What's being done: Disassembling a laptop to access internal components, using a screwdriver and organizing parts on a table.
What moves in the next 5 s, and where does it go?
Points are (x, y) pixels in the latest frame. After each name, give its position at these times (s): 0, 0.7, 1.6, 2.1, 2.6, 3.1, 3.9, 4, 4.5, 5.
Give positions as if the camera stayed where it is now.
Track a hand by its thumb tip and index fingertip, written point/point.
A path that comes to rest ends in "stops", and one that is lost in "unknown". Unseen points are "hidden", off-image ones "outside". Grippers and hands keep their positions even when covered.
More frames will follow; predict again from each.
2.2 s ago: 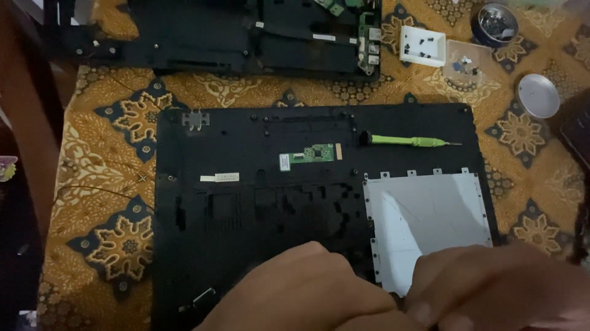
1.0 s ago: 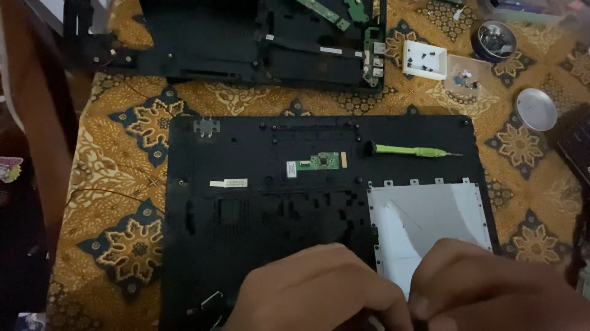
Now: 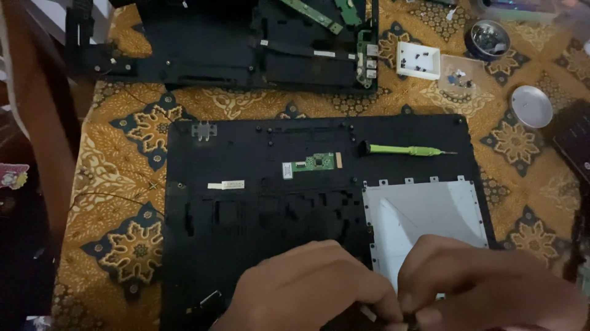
small black component with wire and white connector: (410, 319) (401, 304) (396, 295) (386, 278) (348, 185) (255, 172) hidden hidden hidden (279, 160)
left hand: (403, 310)/(404, 308) (394, 306)/(395, 293) (402, 309)/(403, 285) outside/(389, 270) (186, 144)/(224, 144) (194, 152)/(219, 141) (215, 182)/(254, 182) (227, 192)/(263, 183) (282, 192)/(287, 180) (266, 179)/(272, 167)
right hand: outside/(427, 302) (425, 305)/(417, 306) (412, 294)/(407, 288) (404, 281)/(400, 271) (365, 197)/(351, 174) (259, 187)/(252, 177) (289, 187)/(263, 157) (331, 187)/(305, 151) (397, 217)/(377, 193) (393, 231)/(374, 202)

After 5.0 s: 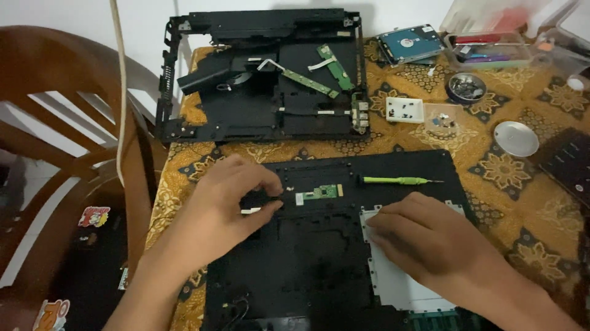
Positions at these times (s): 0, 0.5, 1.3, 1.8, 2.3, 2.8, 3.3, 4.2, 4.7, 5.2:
small black component with wire and white connector: (286, 191) (287, 209) (286, 212) (287, 213) (286, 211) (287, 211) (291, 211) (291, 211) (289, 213) (277, 212)
left hand: (277, 205)/(281, 196) (282, 212)/(287, 203) (283, 212)/(289, 209) (282, 214)/(288, 212) (281, 212)/(291, 205) (278, 213)/(289, 206) (281, 209)/(290, 207) (275, 222)/(280, 213) (267, 216)/(275, 214) (254, 213)/(272, 212)
right hand: (384, 248)/(365, 224) (383, 251)/(363, 222) (382, 253)/(362, 224) (379, 249)/(363, 224) (381, 250)/(364, 222) (382, 251)/(362, 223) (379, 249)/(362, 224) (375, 245)/(359, 222) (373, 237)/(361, 220) (293, 229)/(285, 212)

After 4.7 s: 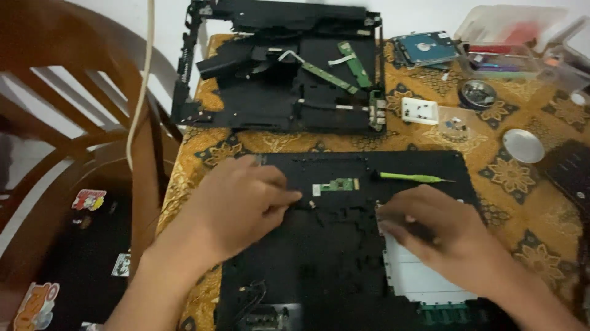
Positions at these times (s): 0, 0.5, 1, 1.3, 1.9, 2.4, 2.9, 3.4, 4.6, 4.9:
green screwdriver with black cap: (411, 177) (411, 177) (411, 177) (411, 177) (400, 177) (389, 146) (340, 157) (343, 168) (333, 199) (327, 191)
left hand: (287, 202)/(293, 201) (276, 197)/(292, 198) (270, 195)/(261, 220) (273, 210)/(263, 230) (263, 197)/(264, 220) (258, 194)/(280, 207) (259, 197)/(261, 221) (256, 199)/(257, 222) (253, 199)/(249, 221) (251, 199)/(243, 220)
right hand: (391, 228)/(378, 211) (313, 216)/(304, 199) (308, 209)/(297, 196) (307, 209)/(296, 200) (366, 177)/(354, 169) (369, 146)/(365, 162) (330, 150)/(335, 141) (324, 177)/(330, 157) (319, 213)/(307, 198) (315, 207)/(320, 204)

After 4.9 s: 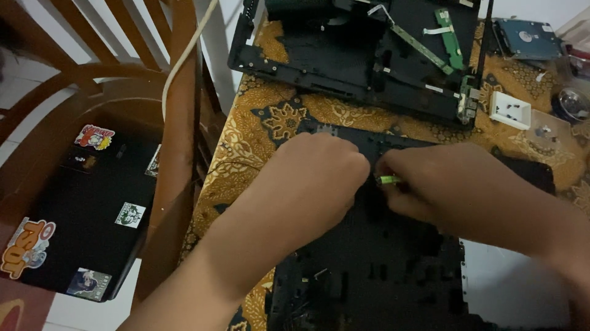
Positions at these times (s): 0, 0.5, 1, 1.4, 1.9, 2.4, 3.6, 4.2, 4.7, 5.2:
green screwdriver with black cap: (389, 180) (388, 175) (445, 152) (541, 211) (530, 252) (543, 283) (555, 267) outside (589, 243) outside
small black component with wire and white connector: hidden hidden hidden (483, 213) (489, 262) (485, 277) (500, 278) outside (568, 270) (512, 302)
left hand: (326, 177)/(323, 201) (322, 179)/(324, 203) (321, 177)/(323, 203) (494, 246)/(509, 197) (523, 258)/(528, 246) (524, 263)/(532, 257) (552, 261)/(556, 253) (578, 274)/(588, 256) outside (584, 184)/(561, 180)
right hand: (390, 198)/(394, 195) (391, 196)/(395, 194) (431, 171)/(432, 177) (491, 219)/(474, 221) (476, 262)/(454, 253) (472, 282)/(458, 280) (492, 271)/(472, 267) (577, 284)/(538, 285) (558, 268)/(522, 255) (560, 290)/(530, 291)

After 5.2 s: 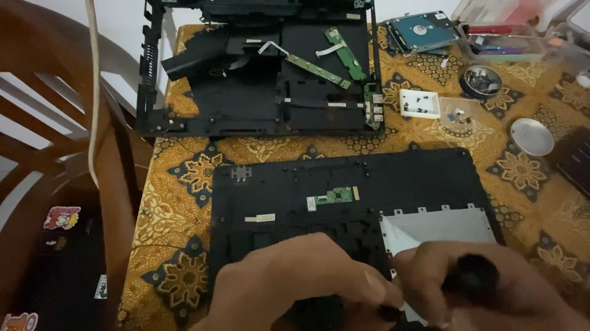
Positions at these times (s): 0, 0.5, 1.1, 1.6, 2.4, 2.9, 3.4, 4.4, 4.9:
green screwdriver with black cap: (474, 276) hidden hidden (476, 317) (470, 315) (464, 306) (461, 308) (474, 330) hidden
small black component with wire and white connector: (398, 313) (408, 320) (396, 298) (396, 297) (394, 293) (394, 281) (394, 284) (384, 283) (387, 291)
left hand: (425, 184)/(428, 176) (367, 285)/(348, 294) outside/(410, 285) (391, 306)/(401, 283) (384, 293)/(389, 287) (377, 281)/(380, 263) (379, 284)/(382, 264) (387, 289)/(385, 254) (391, 287)/(398, 257)
right hand: (439, 289)/(417, 296) (441, 302)/(420, 297) outside/(406, 322) (414, 302)/(396, 294) (397, 291)/(392, 290) (394, 284)/(393, 290) (392, 283)/(392, 289) (416, 311)/(385, 272) outside/(406, 282)

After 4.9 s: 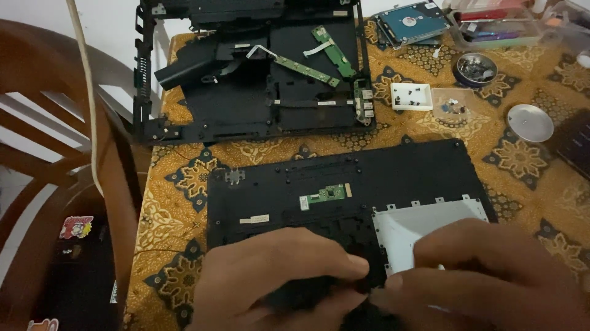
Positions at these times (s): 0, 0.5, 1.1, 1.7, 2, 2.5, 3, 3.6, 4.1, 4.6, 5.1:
green screwdriver with black cap: hidden hidden hidden hidden hidden (467, 324) (457, 299) (447, 273) (332, 240) (336, 254) (335, 265)
small black component with wire and white connector: (365, 289) (377, 286) (373, 297) (365, 289) (360, 279) (367, 279) (371, 280) (353, 232) (291, 212) (285, 218) (286, 221)
left hand: (356, 286)/(361, 255) (359, 294)/(371, 286) (354, 297)/(367, 296) (349, 294)/(359, 293) (350, 288)/(354, 269) (361, 285)/(362, 276) (354, 275)/(356, 272) (323, 254)/(321, 224) (231, 196)/(258, 197) (248, 212)/(272, 216) (259, 218)/(275, 216)
right hand: outside/(391, 278) (398, 322)/(378, 278) outside/(381, 288) (387, 323)/(363, 280) (377, 316)/(359, 269) (389, 304)/(373, 269) (391, 292)/(388, 243) (376, 248)/(371, 226) (318, 222)/(301, 217) (328, 243)/(308, 228) (327, 260)/(303, 233)

